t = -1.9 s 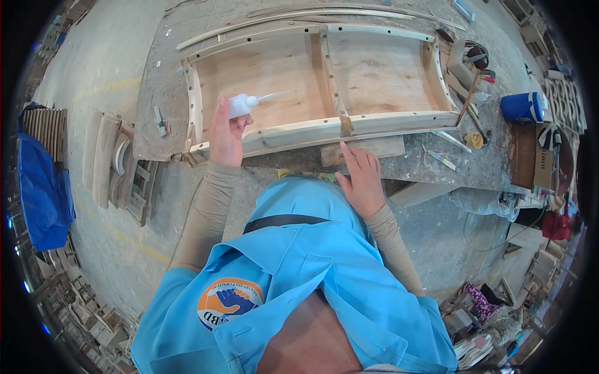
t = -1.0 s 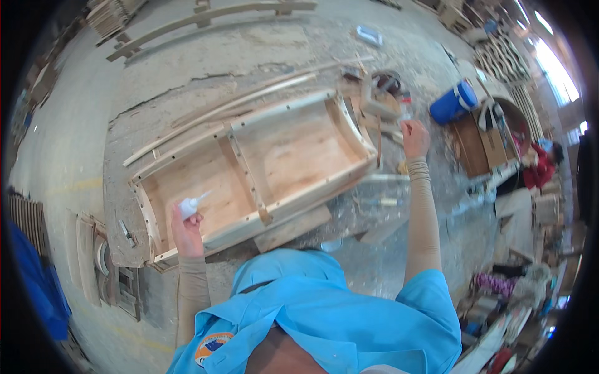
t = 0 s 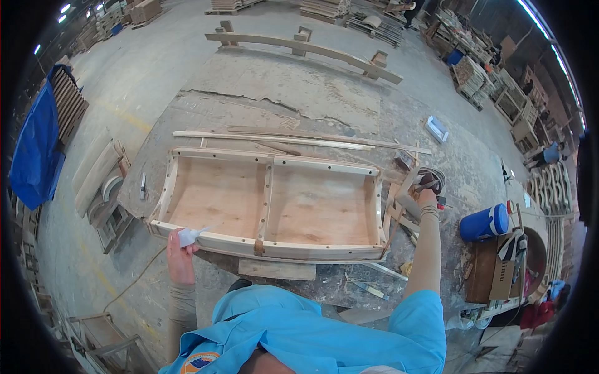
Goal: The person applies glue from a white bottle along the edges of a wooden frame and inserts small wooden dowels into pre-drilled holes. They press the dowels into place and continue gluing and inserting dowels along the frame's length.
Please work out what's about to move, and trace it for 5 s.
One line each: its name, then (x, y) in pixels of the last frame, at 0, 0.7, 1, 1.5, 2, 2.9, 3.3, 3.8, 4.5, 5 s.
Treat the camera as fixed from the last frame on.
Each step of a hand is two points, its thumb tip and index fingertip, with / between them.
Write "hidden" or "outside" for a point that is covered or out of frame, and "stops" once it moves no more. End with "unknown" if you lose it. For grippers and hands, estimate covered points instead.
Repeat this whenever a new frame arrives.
white glue bottle: (188, 237) (200, 215) (190, 208) (183, 208) (185, 208) (185, 209) (185, 208) (184, 208) (182, 205) (180, 205)
left hand: (172, 232)/(185, 231) (186, 206)/(199, 208) (179, 198)/(191, 201) (173, 198)/(186, 201) (176, 199)/(188, 202) (178, 200)/(187, 203) (177, 199)/(187, 202) (176, 199)/(188, 202) (173, 198)/(184, 201) (169, 197)/(181, 199)
right hand: (420, 195)/(421, 197) (413, 236)/(412, 234) (331, 261)/(332, 260) (282, 251)/(284, 249) (276, 246)/(279, 243) (266, 258)/(276, 240) unknown

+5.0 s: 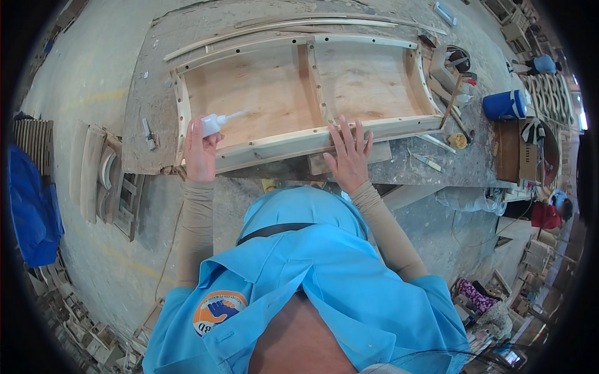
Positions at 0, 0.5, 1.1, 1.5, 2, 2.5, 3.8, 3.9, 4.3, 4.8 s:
white glue bottle: (211, 124) (205, 131) (212, 164) (222, 164) (229, 124) (235, 122) stops
left hand: (195, 121)/(209, 117) (188, 132)/(205, 124) (192, 164)/(204, 154) (203, 167)/(216, 157) (211, 122)/(227, 117) (218, 117)/(233, 114) (221, 123)/(233, 120) stops
right hand: (326, 154)/(331, 125) (475, 90)/(477, 87) (447, 74)/(448, 75) (454, 67)/(455, 66) (402, 114)/(401, 114) (342, 132)/(342, 128) (336, 149)/(332, 125) (336, 149)/(332, 125) (332, 152)/(331, 126) (328, 158)/(333, 128)

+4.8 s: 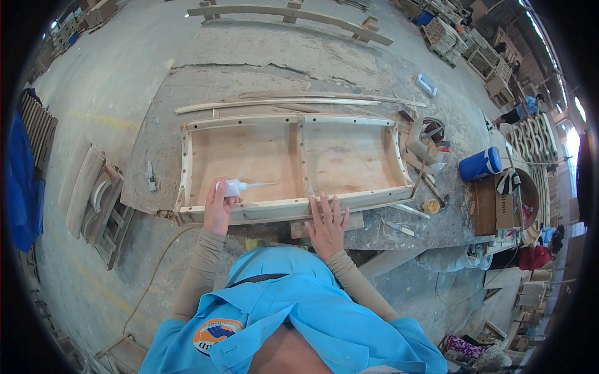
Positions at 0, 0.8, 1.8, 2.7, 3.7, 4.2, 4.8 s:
white glue bottle: (232, 188) (232, 188) (231, 187) (246, 188) (267, 192) (276, 196) (281, 197)
left hand: (222, 182)/(231, 182) (220, 180)/(232, 180) (220, 180)/(232, 179) (235, 179)/(246, 181) (263, 185)/(267, 186) (278, 198)/(273, 188) (284, 201)/(281, 190)
right hand: (308, 225)/(313, 199) (308, 227)/(322, 201) (304, 226)/(320, 200) (301, 224)/(307, 199) (320, 213)/(343, 191) (322, 213)/(340, 193) (325, 213)/(339, 192)

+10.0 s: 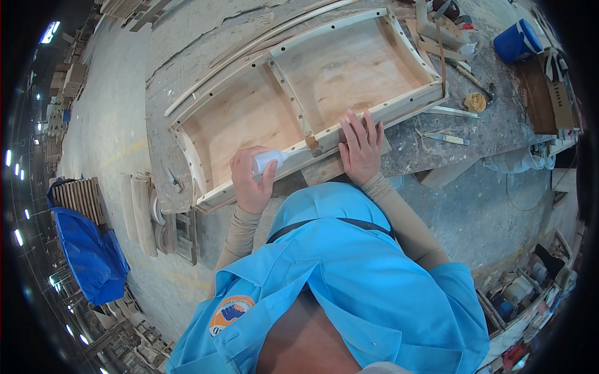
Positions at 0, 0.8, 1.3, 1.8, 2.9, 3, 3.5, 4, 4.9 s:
white glue bottle: (268, 160) (273, 157) (270, 158) (249, 156) (236, 177) (237, 180) (241, 173) (244, 163) (255, 160)
left hand: (275, 162)/(265, 152) (280, 160)/(270, 150) (274, 159)/(266, 151) (231, 153)/(246, 148) (218, 179)/(234, 168) (219, 182)/(234, 170) (222, 177)/(239, 164) (229, 163)/(244, 154) (237, 159)/(254, 154)

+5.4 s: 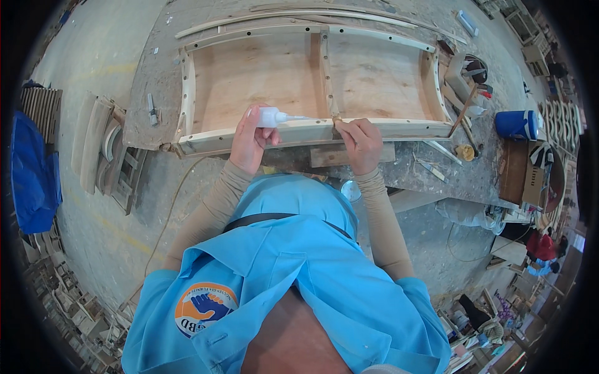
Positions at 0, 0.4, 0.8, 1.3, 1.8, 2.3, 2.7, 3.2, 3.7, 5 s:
white glue bottle: (269, 117) (269, 117) (269, 118) (268, 118) (267, 117) (267, 118) (266, 118) (268, 118) (267, 118) (238, 125)
left hand: (252, 106)/(271, 109) (252, 107)/(271, 110) (252, 107)/(271, 110) (252, 107)/(269, 111) (251, 107)/(270, 109) (250, 107)/(269, 110) (250, 108)/(269, 110) (251, 108)/(270, 110) (250, 108)/(270, 110) (219, 123)/(239, 116)
right hand: (341, 130)/(341, 125) (342, 129)/(341, 123) (343, 129)/(343, 123) (340, 132)/(337, 123) (342, 132)/(340, 120) (343, 142)/(342, 117) (335, 142)/(335, 117) (336, 139)/(336, 115) (334, 144)/(335, 117) (459, 81)/(463, 83)

